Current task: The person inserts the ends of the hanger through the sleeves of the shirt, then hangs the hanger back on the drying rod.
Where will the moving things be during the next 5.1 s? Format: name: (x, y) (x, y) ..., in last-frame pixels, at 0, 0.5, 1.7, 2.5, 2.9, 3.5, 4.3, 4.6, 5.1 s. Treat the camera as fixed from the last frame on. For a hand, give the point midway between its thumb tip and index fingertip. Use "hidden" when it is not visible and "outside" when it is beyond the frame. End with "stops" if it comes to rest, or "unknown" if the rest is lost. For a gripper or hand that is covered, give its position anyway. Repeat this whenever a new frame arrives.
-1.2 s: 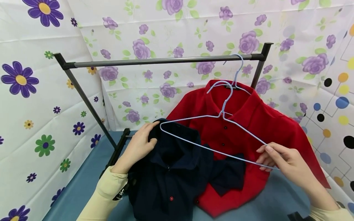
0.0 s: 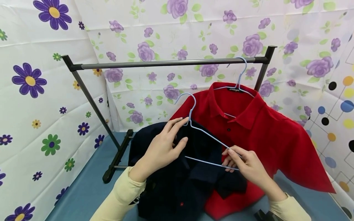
light blue wire hanger: (190, 132) (190, 133) (188, 135) (180, 132) (172, 122) (165, 121) (168, 124) (169, 125) (182, 128)
navy blue button-up shirt: (178, 175) (179, 175) (180, 176) (181, 172) (181, 165) (180, 162) (182, 166) (179, 169) (184, 168)
left hand: (184, 127) (173, 125) (160, 135) (155, 132) (149, 126) (143, 127) (152, 128) (153, 128) (164, 128)
right hand: (223, 153) (224, 154) (215, 144) (219, 147) (221, 144) (216, 136) (223, 136) (219, 139) (213, 142)

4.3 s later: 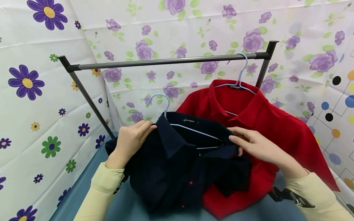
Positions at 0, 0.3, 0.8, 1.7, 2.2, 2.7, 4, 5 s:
light blue wire hanger: (168, 124) (168, 124) (182, 128) (193, 90) (206, 81) (206, 82) (216, 83) (226, 88)
navy blue button-up shirt: (183, 166) (180, 169) (185, 168) (187, 142) (196, 131) (199, 132) (205, 131) (218, 135)
left hand: (152, 128) (153, 128) (164, 128) (143, 99) (148, 119) (160, 156) (159, 125) (182, 137)
right hand: (224, 134) (220, 138) (214, 141) (222, 112) (229, 104) (230, 104) (236, 107) (248, 114)

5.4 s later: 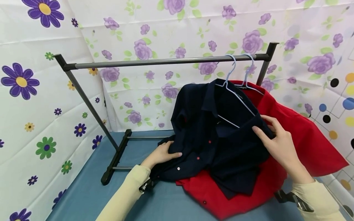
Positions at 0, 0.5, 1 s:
right hand: (253, 122) (262, 125) unknown

